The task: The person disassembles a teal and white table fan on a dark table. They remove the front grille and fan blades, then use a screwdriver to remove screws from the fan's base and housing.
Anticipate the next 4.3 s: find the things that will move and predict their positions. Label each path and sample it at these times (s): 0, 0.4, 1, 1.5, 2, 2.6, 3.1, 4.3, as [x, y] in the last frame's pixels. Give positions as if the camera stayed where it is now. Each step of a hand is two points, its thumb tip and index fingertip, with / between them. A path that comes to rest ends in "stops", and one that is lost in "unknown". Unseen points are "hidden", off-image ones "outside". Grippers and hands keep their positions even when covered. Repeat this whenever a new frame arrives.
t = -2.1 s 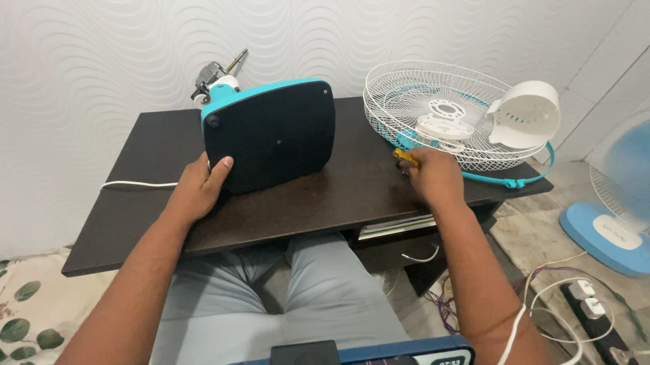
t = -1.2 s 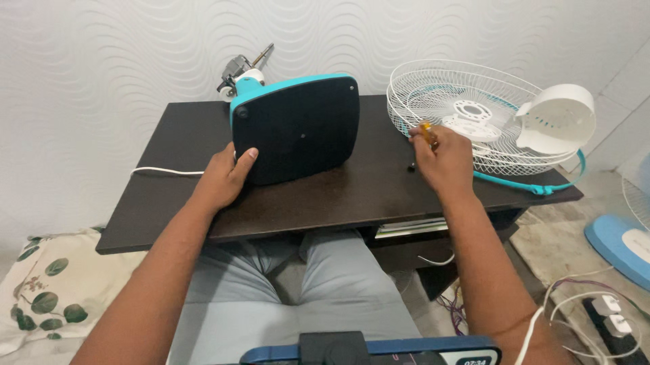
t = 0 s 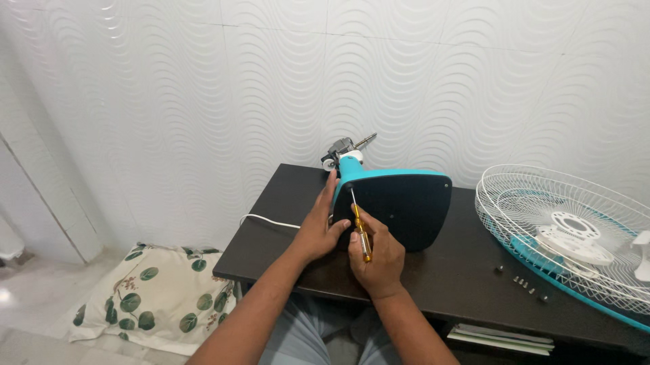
yellow-handled screwdriver: [361, 229] [357, 232] [351, 223] [350, 225] [346, 223] [349, 219] [343, 214] [349, 223]
left hand: [348, 224]/[331, 171] [355, 207]/[341, 178] [349, 203]/[343, 177] stops
right hand: [356, 231]/[362, 211] [354, 233]/[360, 219] [345, 219]/[346, 223] [348, 217]/[348, 222] [342, 217]/[346, 219] [345, 215]/[344, 226] [335, 221]/[343, 209] [339, 221]/[346, 217]

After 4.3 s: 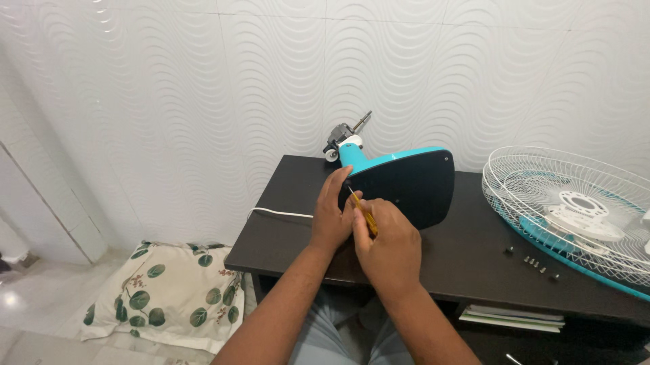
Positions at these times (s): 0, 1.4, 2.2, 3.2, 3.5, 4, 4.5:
yellow-handled screwdriver: [365, 213] [361, 208] [360, 214] [359, 214] [356, 217] [361, 215] [380, 183]
right hand: [355, 211]/[362, 207] [354, 208]/[359, 205] [350, 210]/[357, 201] [352, 217]/[353, 208] [344, 213]/[347, 205] [353, 212]/[354, 202] [356, 190]/[358, 184]

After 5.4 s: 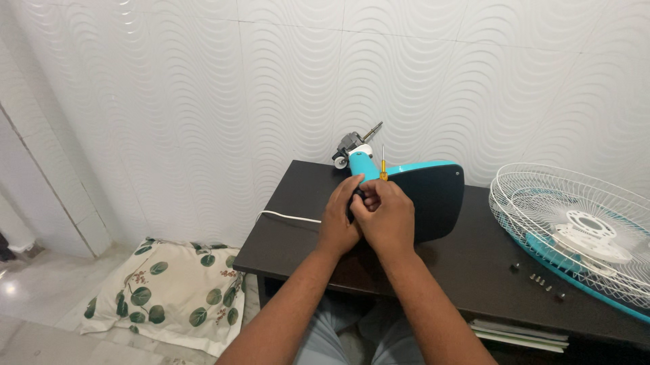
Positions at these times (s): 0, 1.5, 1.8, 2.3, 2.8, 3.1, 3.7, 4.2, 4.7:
yellow-handled screwdriver: [384, 172] [384, 187] [422, 229] [454, 244] [451, 246] [449, 242] [461, 245] [583, 280] [607, 274]
small black rubber foot: [360, 194] [368, 213] [405, 252] hidden hidden hidden hidden hidden [577, 303]
right hand: [357, 198]/[365, 188] [365, 218]/[372, 211] [402, 255]/[405, 245] [438, 264]/[439, 257] [436, 268]/[437, 262] [436, 268]/[436, 263] [448, 268]/[450, 264] [562, 304]/[561, 290] [586, 308]/[589, 300]

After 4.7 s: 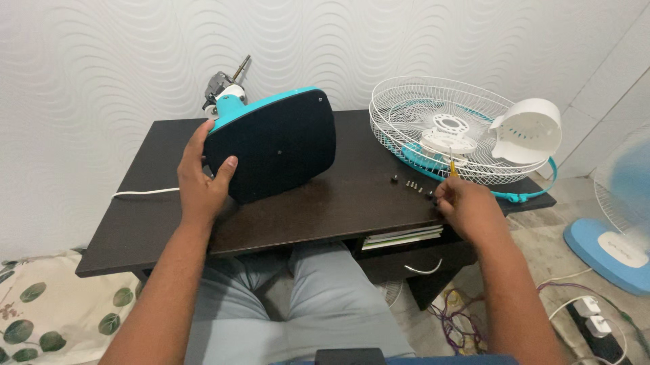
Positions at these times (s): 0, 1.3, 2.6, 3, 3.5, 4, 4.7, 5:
teal fan body with black base: [272, 144] [261, 154] [258, 158] [261, 153] [266, 141] [264, 140] [211, 162] [210, 165]
yellow-handled screwdriver: [453, 170] [351, 158] [317, 184] [345, 164] [365, 181] [351, 196] [344, 196] [341, 197]
left hand: [236, 158]/[210, 124] [211, 163]/[195, 133] [299, 120]/[281, 118] [329, 120]/[292, 127] [336, 155]/[321, 155] [329, 154]/[340, 138] [241, 165]/[145, 176] [211, 169]/[136, 199]
right hand: [442, 203]/[444, 196] [318, 169]/[342, 144] [299, 174]/[304, 173] [338, 159]/[345, 151] [361, 167]/[359, 172] [346, 185]/[340, 188] [340, 189]/[336, 192] [335, 191]/[333, 191]

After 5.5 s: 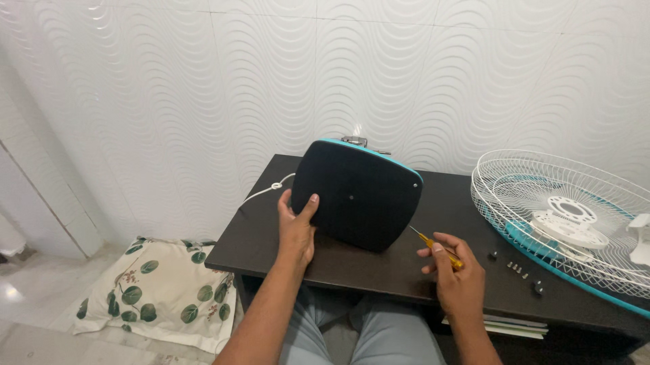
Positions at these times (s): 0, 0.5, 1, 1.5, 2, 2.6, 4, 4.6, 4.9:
teal fan body with black base: [354, 195] [365, 186] [345, 185] [317, 179] [312, 179] [354, 201] [373, 192] stops
yellow-handled screwdriver: [438, 248] [441, 248] [440, 253] [428, 256] [426, 260] [449, 258] [438, 250] stops
left hand: [316, 199]/[294, 192] [324, 178]/[318, 171] [306, 162]/[308, 156] [269, 162]/[296, 158] [266, 164]/[285, 160] [321, 175]/[323, 168] [360, 193]/[346, 168] [358, 216]/[352, 202] [356, 216]/[350, 199]
right hand: [437, 244]/[435, 236] [440, 248]/[434, 239] [450, 250]/[435, 247] [434, 253]/[422, 248] [433, 255]/[420, 250] [446, 253]/[442, 251] [432, 248]/[429, 241] stops

